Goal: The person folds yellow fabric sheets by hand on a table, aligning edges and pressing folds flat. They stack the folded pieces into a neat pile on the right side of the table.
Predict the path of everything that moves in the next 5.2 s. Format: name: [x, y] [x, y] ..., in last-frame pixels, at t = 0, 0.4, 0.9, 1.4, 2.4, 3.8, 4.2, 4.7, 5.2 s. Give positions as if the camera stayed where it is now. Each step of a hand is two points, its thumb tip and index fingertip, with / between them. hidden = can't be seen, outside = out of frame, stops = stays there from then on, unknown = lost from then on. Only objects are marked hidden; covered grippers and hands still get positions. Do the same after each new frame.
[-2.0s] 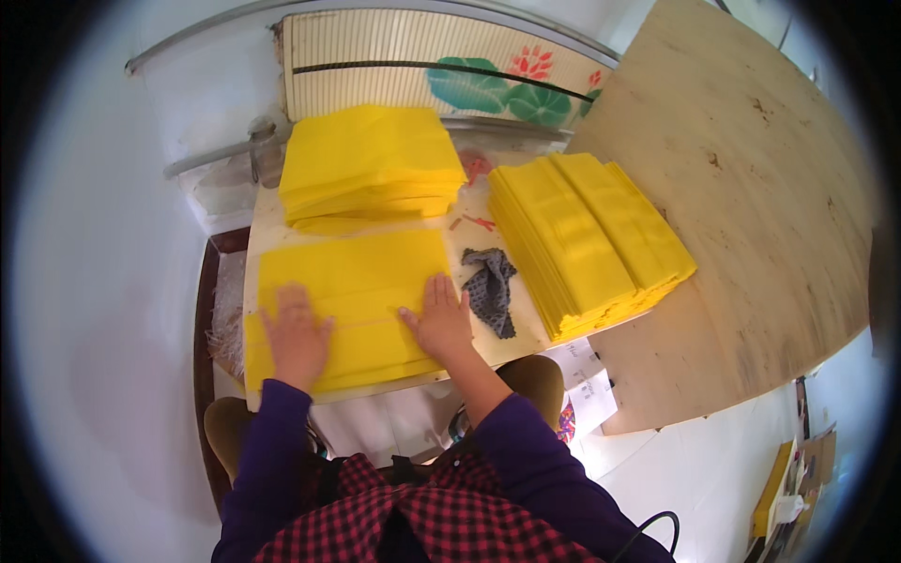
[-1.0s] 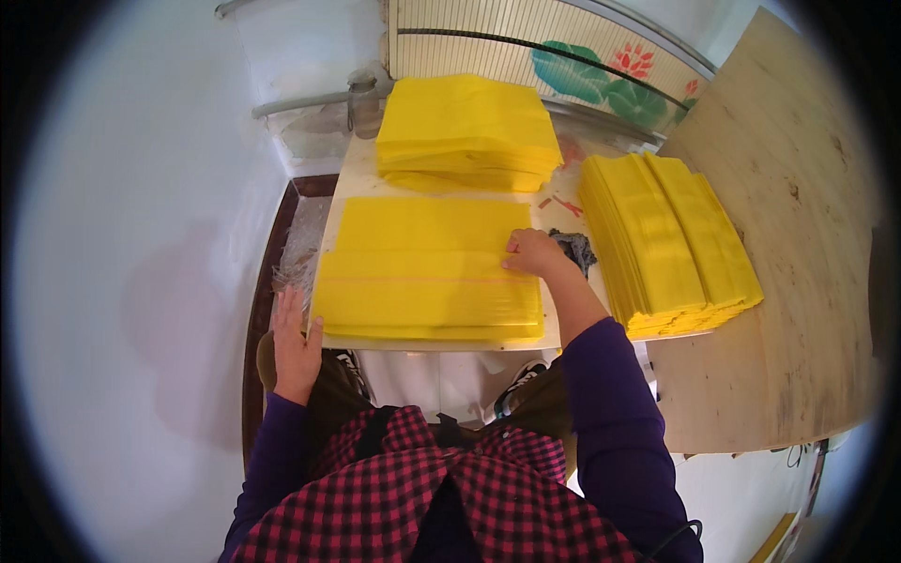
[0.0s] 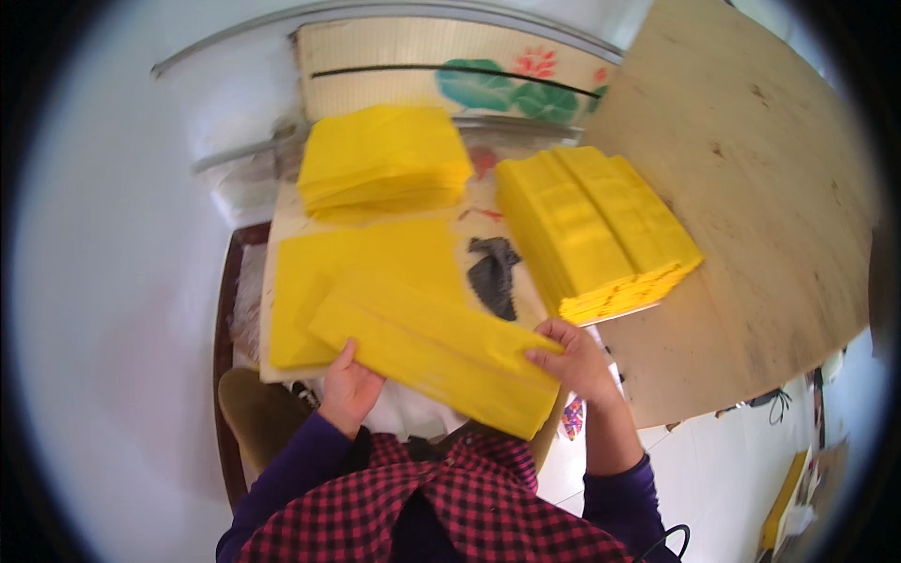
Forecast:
folded yellow fabric bundle with pink strip: [436, 352] [521, 289] [657, 196] [643, 200] [640, 222] [648, 217] [645, 201] stops
left hand: [349, 336]/[368, 322] [469, 245]/[481, 227] [647, 142]/[648, 139] [629, 141]/[627, 140] [619, 167]/[617, 163] [502, 154]/[508, 115] [344, 231]/[326, 190] [309, 278]/[289, 242] [277, 335]/[254, 306]
right hand: [526, 352]/[531, 344] [626, 352]/[633, 346] [719, 254]/[721, 252] [703, 235]/[701, 235] [698, 250]/[695, 251] [696, 257]/[699, 256] [693, 256]/[703, 252] [699, 257]/[706, 250] [525, 325]/[530, 301]

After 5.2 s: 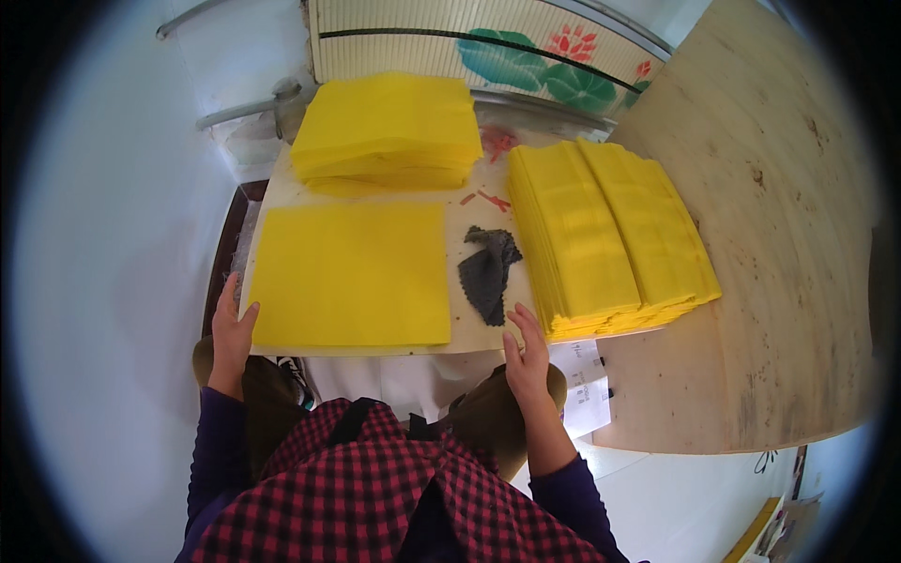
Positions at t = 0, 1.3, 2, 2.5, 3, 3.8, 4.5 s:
left hand: [252, 306]/[234, 274] [235, 345]/[229, 328] [269, 261]/[274, 254] [269, 290]/[275, 281] [266, 287]/[269, 280] [276, 257]/[277, 253] [273, 257]/[274, 252]
right hand: [510, 333]/[521, 307] [500, 293]/[499, 288] [432, 244]/[436, 242] [437, 274]/[439, 268] [435, 265]/[438, 260] [428, 242]/[432, 236] [430, 248]/[434, 239]

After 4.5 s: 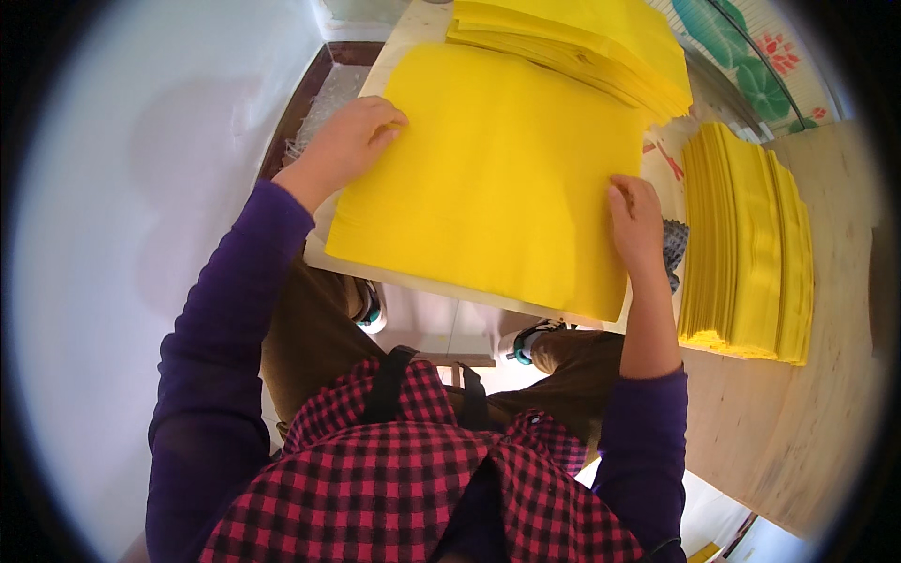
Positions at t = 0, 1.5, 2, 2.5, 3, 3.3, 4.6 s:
left hand: [391, 133]/[393, 126] [351, 204]/[358, 179] [353, 196]/[358, 182] [350, 188]/[351, 180] [343, 185]/[347, 177] [340, 184]/[345, 174] [346, 202]/[351, 189]
right hand: [612, 192]/[616, 183] [610, 265]/[614, 248] [612, 260]/[613, 250] [631, 259]/[634, 251] [616, 273]/[622, 259] stops

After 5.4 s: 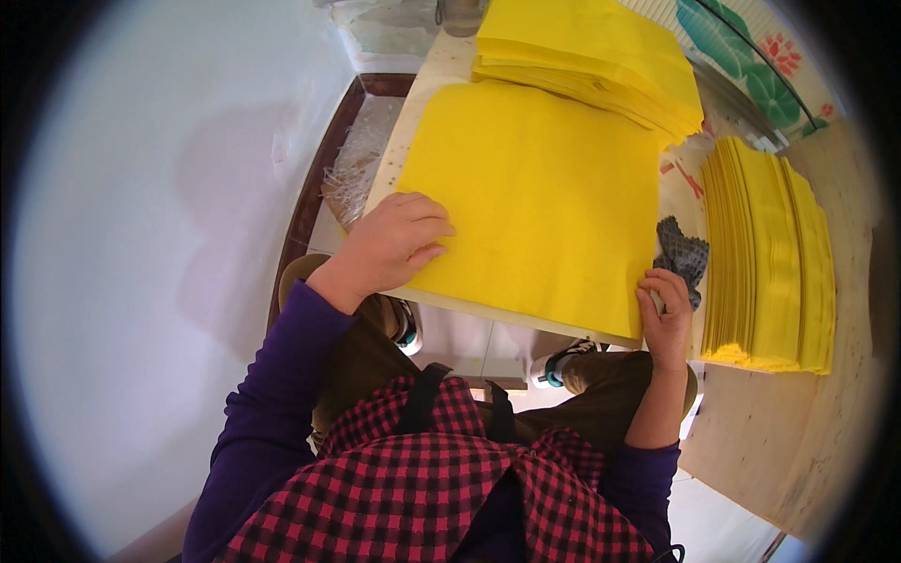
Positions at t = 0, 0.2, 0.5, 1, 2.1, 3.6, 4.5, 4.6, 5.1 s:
left hand: [436, 251]/[446, 234] [454, 255]/[465, 237] [453, 250]/[461, 239] [448, 247]/[459, 239] [388, 191]/[396, 173] [537, 266]/[566, 238] [555, 283]/[577, 249] stops
right hand: [644, 293]/[647, 285] [643, 293]/[647, 286] [643, 293]/[647, 285] [648, 291]/[653, 285] [656, 259]/[657, 234] [676, 271]/[663, 251] [654, 300]/[665, 277] [669, 296]/[680, 283] [668, 279]/[671, 281]

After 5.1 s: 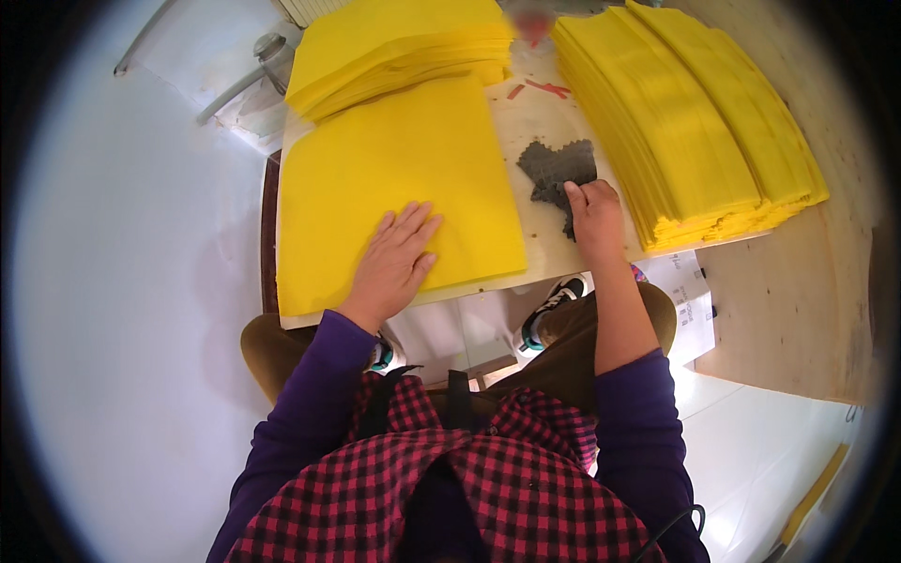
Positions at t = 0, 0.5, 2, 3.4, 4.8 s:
left hand: [431, 255]/[436, 217] [430, 256]/[437, 216] [433, 259]/[438, 220] [431, 253]/[438, 218] [453, 275]/[443, 213]
right hand: [569, 193]/[575, 194] [535, 236]/[536, 218] [521, 245]/[521, 192] [515, 237]/[495, 211] [517, 237]/[491, 222]

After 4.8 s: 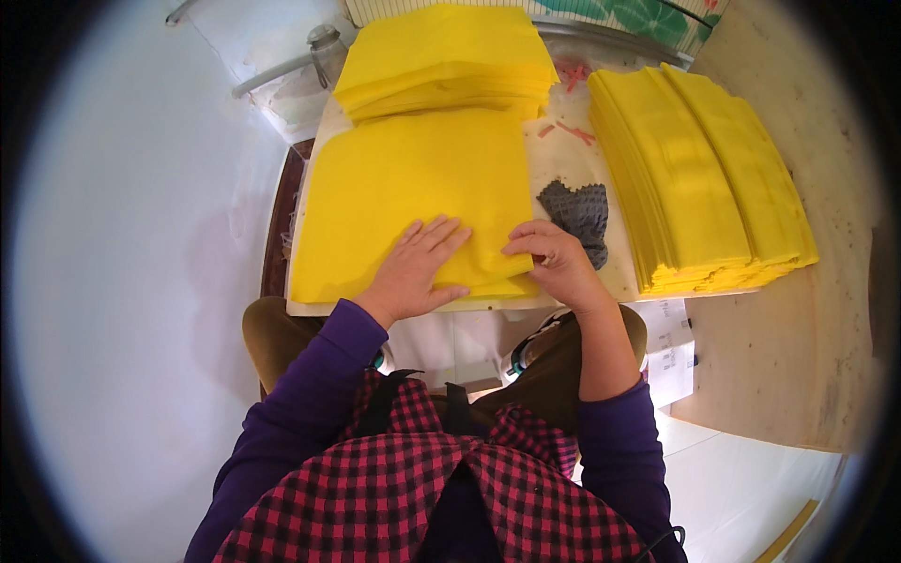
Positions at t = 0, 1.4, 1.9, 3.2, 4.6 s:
left hand: [466, 290]/[466, 231] [460, 247]/[469, 226] stops
right hand: [530, 264]/[510, 247] [550, 214]/[547, 210] [576, 234]/[582, 231] [528, 259]/[533, 256] [528, 232]/[515, 230]

